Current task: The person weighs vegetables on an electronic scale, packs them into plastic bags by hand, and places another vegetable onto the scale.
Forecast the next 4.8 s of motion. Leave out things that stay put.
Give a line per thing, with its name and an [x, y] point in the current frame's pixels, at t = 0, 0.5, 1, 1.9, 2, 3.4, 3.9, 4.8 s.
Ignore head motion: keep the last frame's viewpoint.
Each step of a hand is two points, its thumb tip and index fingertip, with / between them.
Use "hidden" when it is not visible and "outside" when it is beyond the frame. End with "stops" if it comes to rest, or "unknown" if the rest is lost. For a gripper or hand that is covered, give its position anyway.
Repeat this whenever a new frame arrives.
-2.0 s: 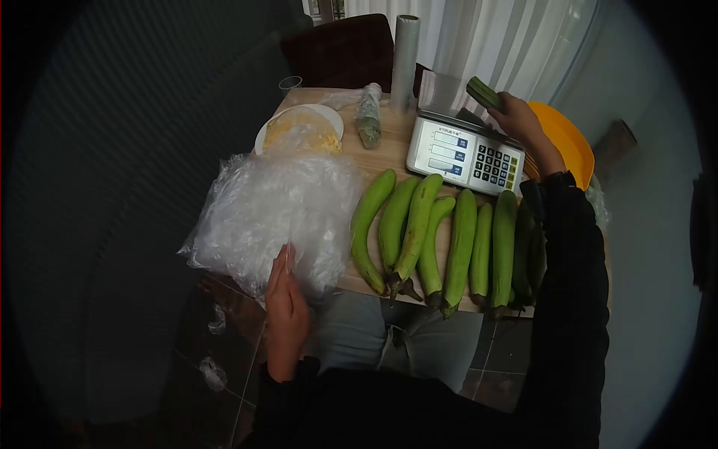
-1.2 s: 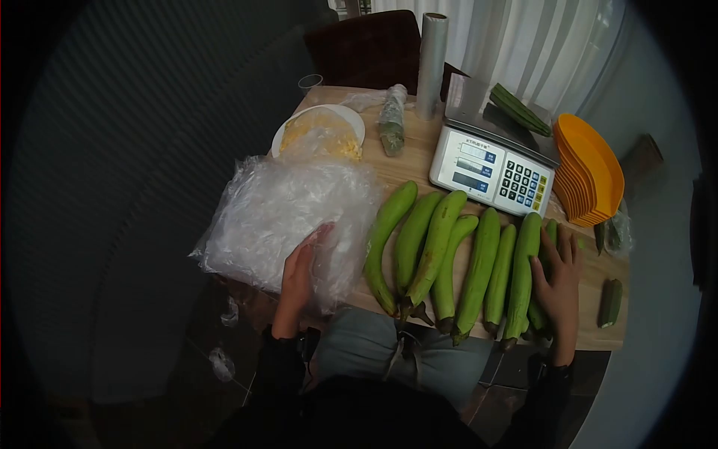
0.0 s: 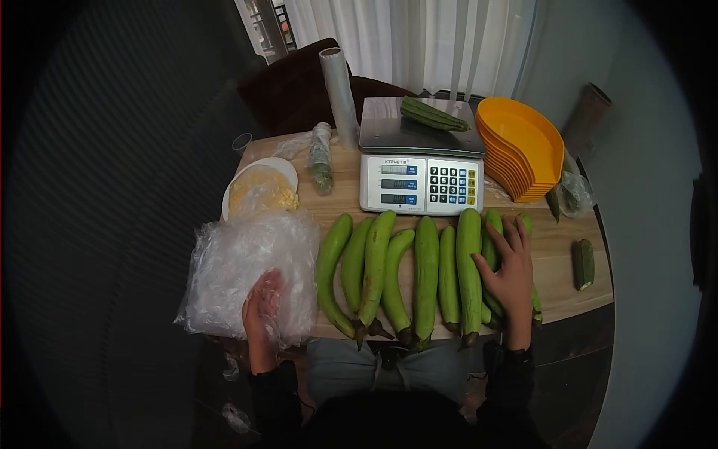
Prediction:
long ridged green gourd piece: [433, 114] [433, 114] [433, 114] [433, 114] [433, 114] [433, 114] [431, 114] [323, 302]
clear plastic bag: hidden hidden hidden hidden hidden hidden [273, 288] [317, 345]
left hand: [255, 288]/[267, 272] [255, 288]/[266, 273] [255, 289]/[267, 273] [254, 290]/[266, 275] [254, 289]/[266, 275] [258, 289]/[269, 275] [261, 291]/[274, 276] [405, 445]/[425, 419]

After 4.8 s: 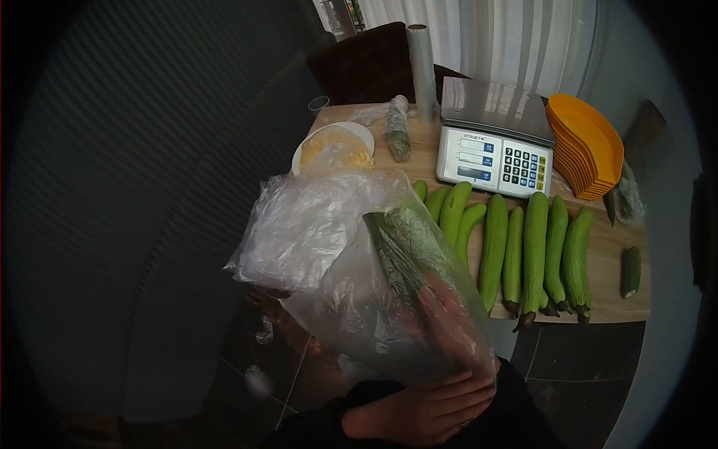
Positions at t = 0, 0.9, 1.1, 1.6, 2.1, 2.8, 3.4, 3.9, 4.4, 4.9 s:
long ridged green gourd piece: [398, 256] [348, 280] [362, 291] [402, 305] [429, 306] [640, 243] [625, 189] [631, 194] stops
short thick green gourd piece: [630, 272] [630, 272] [630, 272] [630, 272] [630, 272] hidden hidden [630, 272] [571, 154] [503, 90]
clear plastic bag: [387, 297] [419, 313] [417, 322] [417, 321] [446, 329] [637, 272] [633, 190] [629, 211] stops
left hand: [455, 418]/[482, 390] [376, 298]/[368, 277] [389, 311]/[371, 288] [411, 327]/[427, 294] [450, 324]/[429, 280] [369, 263]/[350, 228] [360, 266]/[349, 240] unknown
right hand: [426, 298]/[417, 271] [511, 343]/[494, 300] [548, 355]/[568, 291] [430, 368]/[423, 366] [463, 354]/[443, 362] [638, 282]/[624, 278] [619, 196]/[627, 195] [621, 286]/[642, 265] [575, 173]/[581, 143] [499, 94]/[511, 81]

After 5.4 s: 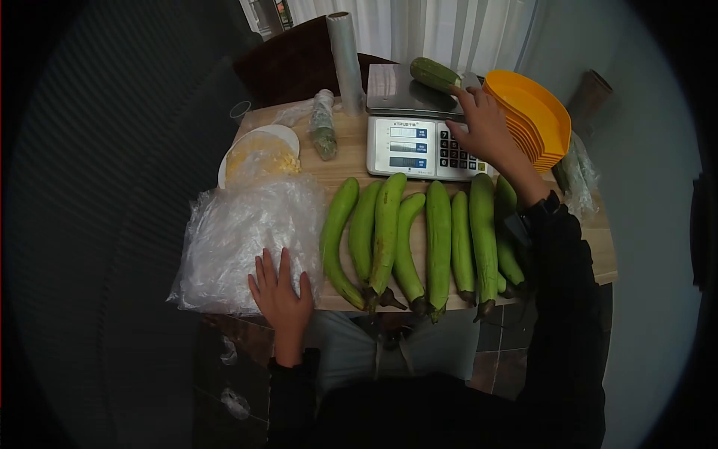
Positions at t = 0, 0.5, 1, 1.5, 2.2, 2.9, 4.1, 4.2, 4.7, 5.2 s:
short thick green gourd piece: [435, 76] [435, 76] [435, 76] [435, 76] [435, 76] [435, 76] [433, 74] [429, 73] [346, 301] [353, 295]
clear plastic bag: hidden hidden hidden hidden hidden hidden hidden hidden [280, 256] [312, 274]
right hand: [451, 119]/[454, 84] [454, 186]/[468, 197] [451, 188]/[467, 197] [453, 189]/[466, 196] [464, 174]/[464, 187] [461, 178]/[461, 188] [430, 88]/[441, 64] [428, 87]/[438, 63] [359, 326]/[350, 279] [364, 311]/[354, 255]

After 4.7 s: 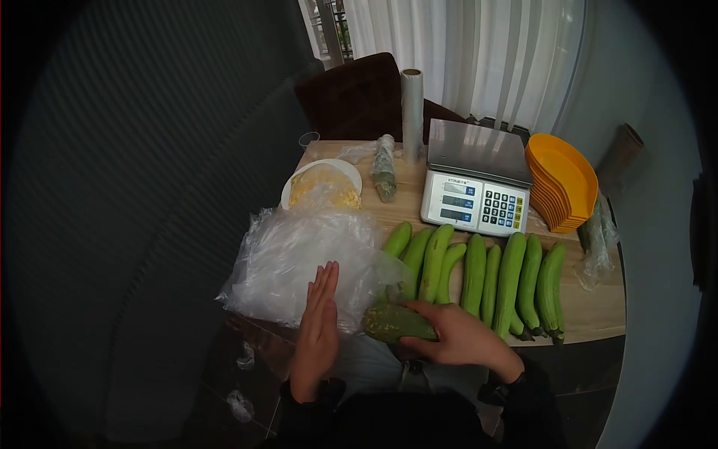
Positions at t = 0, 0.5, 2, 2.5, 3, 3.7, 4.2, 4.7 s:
short thick green gourd piece: [399, 323] [410, 318] [431, 334] [382, 316] [474, 350] [619, 282] [615, 202] [604, 216]
clear plastic bag: [353, 281] [383, 301] [449, 356] [450, 340] [481, 377] [612, 305] [615, 208] [604, 221]
left hand: [331, 298]/[338, 266] [341, 320]/[354, 287] [434, 350]/[421, 304] [370, 327]/[389, 308] [464, 369]/[458, 340] [351, 287]/[336, 262] [355, 290]/[343, 264] [354, 291]/[345, 265]
right hand: [408, 343]/[404, 306] [416, 331]/[412, 288] [447, 350]/[430, 320] [555, 335]/[531, 321] [463, 388]/[478, 335] [623, 309]/[613, 299] [612, 212]/[614, 222] [599, 237]/[611, 229]

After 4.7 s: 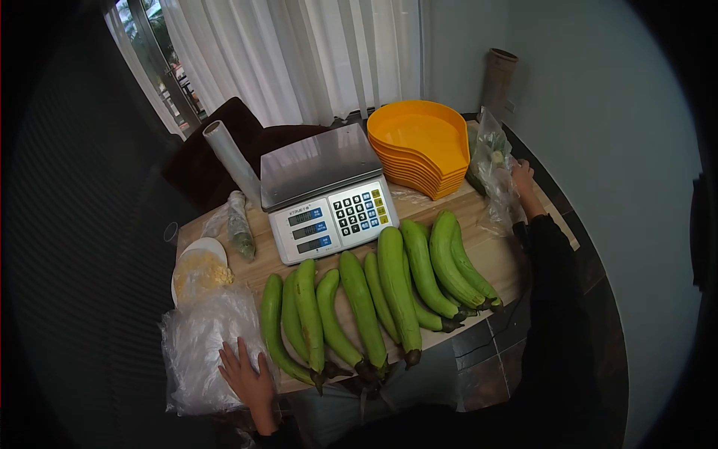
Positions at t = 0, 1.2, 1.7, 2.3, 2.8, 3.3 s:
dark green cucumber: [476, 182] [476, 182] [472, 185] [481, 193] [497, 249] [436, 165]
clear plastic bag: [498, 207] [498, 207] [485, 196] [469, 200] [469, 200] hidden
right hand: [500, 171]/[510, 155] [500, 150]/[500, 136] [467, 178]/[473, 160] [489, 198]/[498, 187] [503, 274]/[519, 269] [457, 196]/[463, 193]

